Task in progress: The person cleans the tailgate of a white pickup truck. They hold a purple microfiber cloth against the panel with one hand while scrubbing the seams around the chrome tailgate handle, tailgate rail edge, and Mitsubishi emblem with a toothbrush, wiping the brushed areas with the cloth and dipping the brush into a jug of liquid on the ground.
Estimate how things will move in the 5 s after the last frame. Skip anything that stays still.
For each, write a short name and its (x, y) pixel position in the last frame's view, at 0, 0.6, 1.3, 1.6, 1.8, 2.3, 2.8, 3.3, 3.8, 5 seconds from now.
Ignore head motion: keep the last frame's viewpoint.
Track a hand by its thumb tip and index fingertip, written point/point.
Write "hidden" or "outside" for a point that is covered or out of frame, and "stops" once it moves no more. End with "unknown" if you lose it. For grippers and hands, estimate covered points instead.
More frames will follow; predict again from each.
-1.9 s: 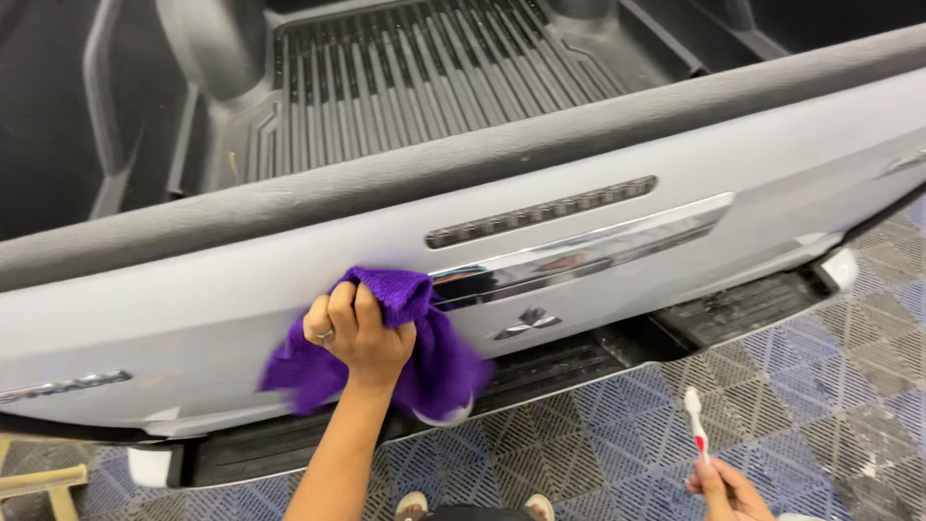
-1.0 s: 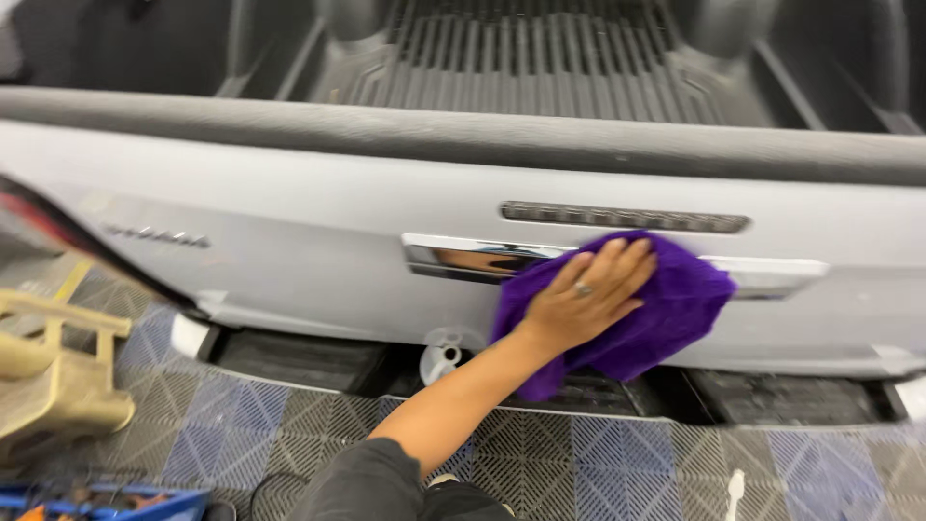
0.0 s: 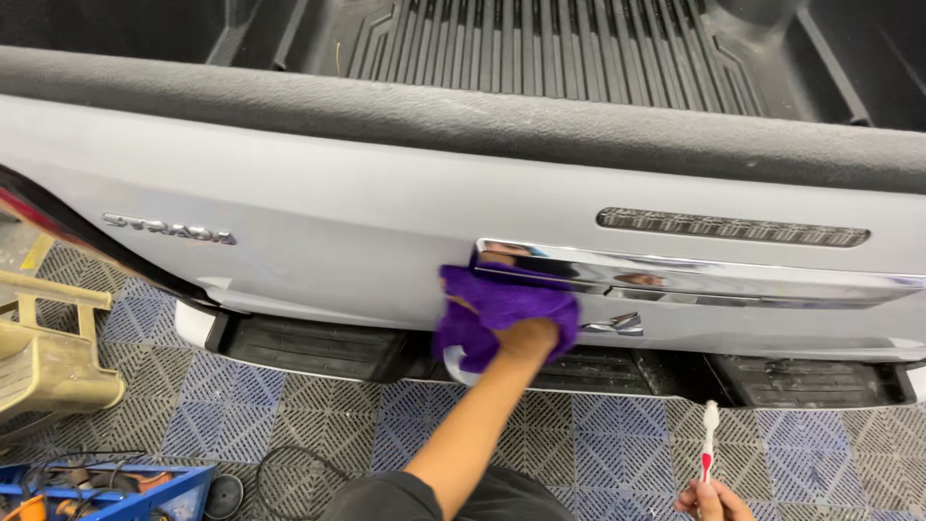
purple microfiber cloth: (503, 313) (486, 325) (713, 342) (755, 347) (791, 345) (801, 322) (796, 305) (516, 289) (625, 312) (395, 500)
red and white toothbrush: (708, 449) (677, 417) (848, 461) (863, 463) (852, 447) (864, 374) (849, 341) (763, 361) (875, 392) (515, 375)
left hand: (561, 303)/(524, 267) (567, 312)/(549, 279) (733, 335)/(715, 296) (794, 330)/(805, 305) (783, 333)/(808, 316) (855, 293)/(866, 270) (813, 284)/(797, 263) (558, 248)/(514, 233) (637, 290)/(640, 273) (386, 466)/(398, 449)
right hand: (702, 468)/(693, 469) (684, 455)/(681, 441) (850, 497)/(846, 487) (871, 496)/(859, 487) (853, 472)/(837, 466) (871, 411)/(863, 399) (846, 359)/(833, 356) (773, 392)/(765, 385) (844, 396)/(827, 409) (537, 388)/(537, 382)

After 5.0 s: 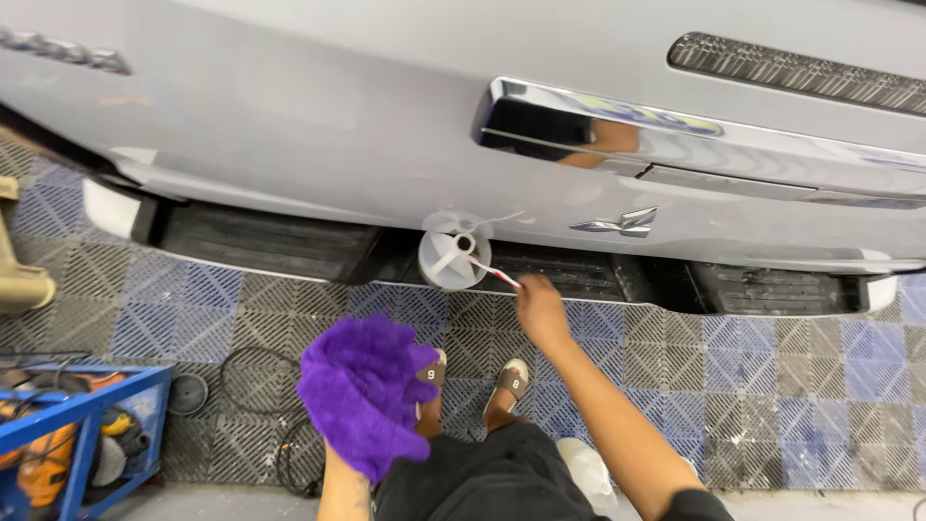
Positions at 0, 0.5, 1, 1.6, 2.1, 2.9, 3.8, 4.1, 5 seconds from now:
purple microfiber cloth: (368, 394) (399, 393) (453, 373) (477, 251) (499, 216) (475, 206) (496, 205) (493, 200) (485, 190)
red and white toothbrush: (496, 274) (484, 267) (514, 273) (642, 183) (574, 160) (616, 146) (668, 123) (613, 85) (618, 84)
left hand: (357, 360)/(370, 343) (403, 378)/(412, 362) (451, 360)/(452, 339) (518, 252)/(500, 223) (552, 206)/(545, 169) (538, 176)/(548, 145) (558, 175)/(538, 135) (565, 171)/(546, 132) unknown
right hand: (518, 287)/(518, 281) (494, 266)/(493, 264) (542, 290)/(539, 280) (681, 215)/(690, 213) (643, 196)/(653, 195) (657, 174)/(661, 171) (680, 137)/(689, 125) (654, 115)/(662, 101) (381, 178)/(382, 173)

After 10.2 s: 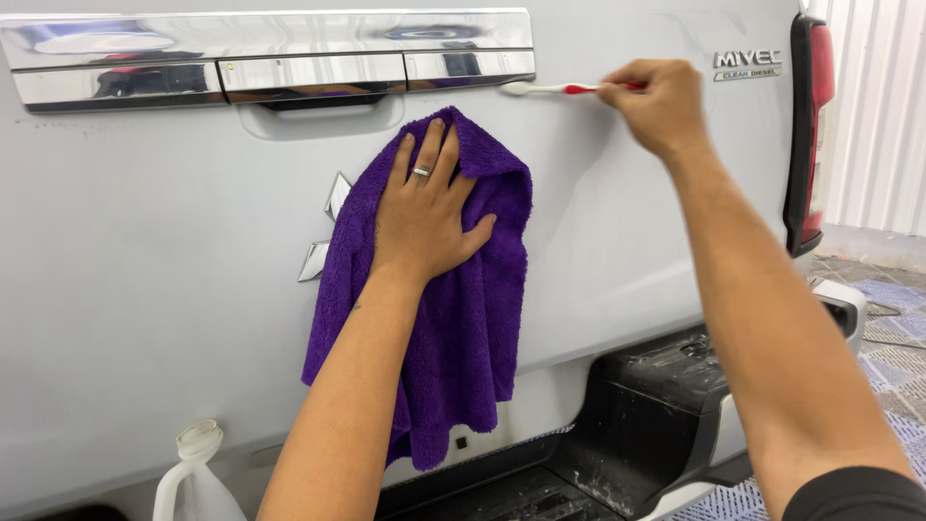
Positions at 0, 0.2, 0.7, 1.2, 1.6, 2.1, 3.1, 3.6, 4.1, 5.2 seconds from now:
purple microfiber cloth: (428, 282) (429, 283) (434, 287) (434, 281) (433, 281) (429, 280) (426, 284) (422, 282) (380, 304) (388, 316)
red and white toothbrush: (569, 88) (535, 87) (550, 90) (473, 86) (486, 86) (559, 80) (571, 81) (552, 126) (484, 134) (460, 97)
left hand: (491, 218)/(468, 171) (485, 208)/(460, 170) (483, 199)/(457, 151) (480, 202)/(457, 162) (484, 201)/(459, 166) (482, 203)/(458, 170) (479, 201)/(457, 160) (475, 207)/(451, 174) (450, 224)/(437, 171) (457, 231)/(433, 149)
right hand: (584, 81)/(587, 74) (566, 84)/(569, 75) (567, 84)/(568, 80) (538, 84)/(540, 78) (544, 85)/(548, 79) (575, 75)/(578, 69) (611, 76)/(610, 66) (575, 141)/(573, 147) (472, 140)/(451, 153) (459, 88)/(429, 93)

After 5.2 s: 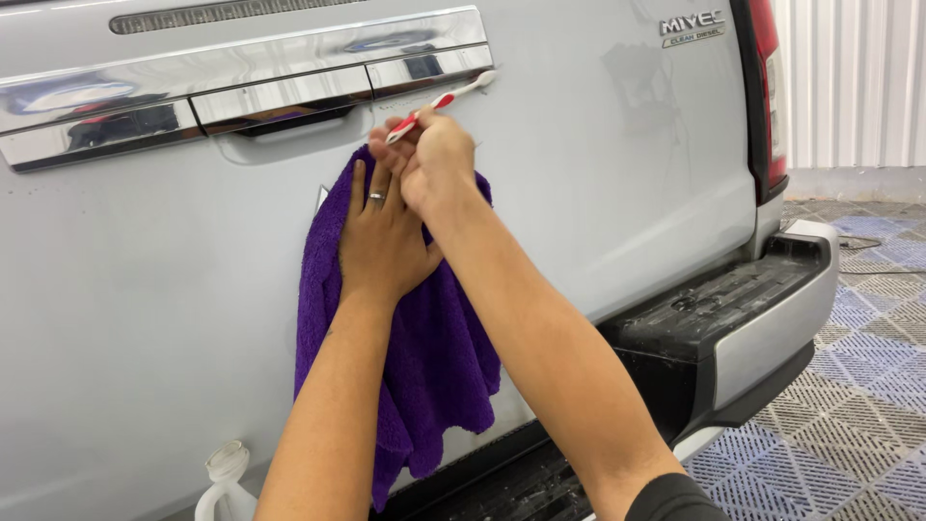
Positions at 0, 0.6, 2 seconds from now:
purple microfiber cloth: (402, 316) (401, 321) (400, 297)
red and white toothbrush: (438, 103) (424, 104) (460, 90)
right hand: (436, 95)/(409, 103) (424, 90)/(396, 99) (488, 89)/(496, 89)

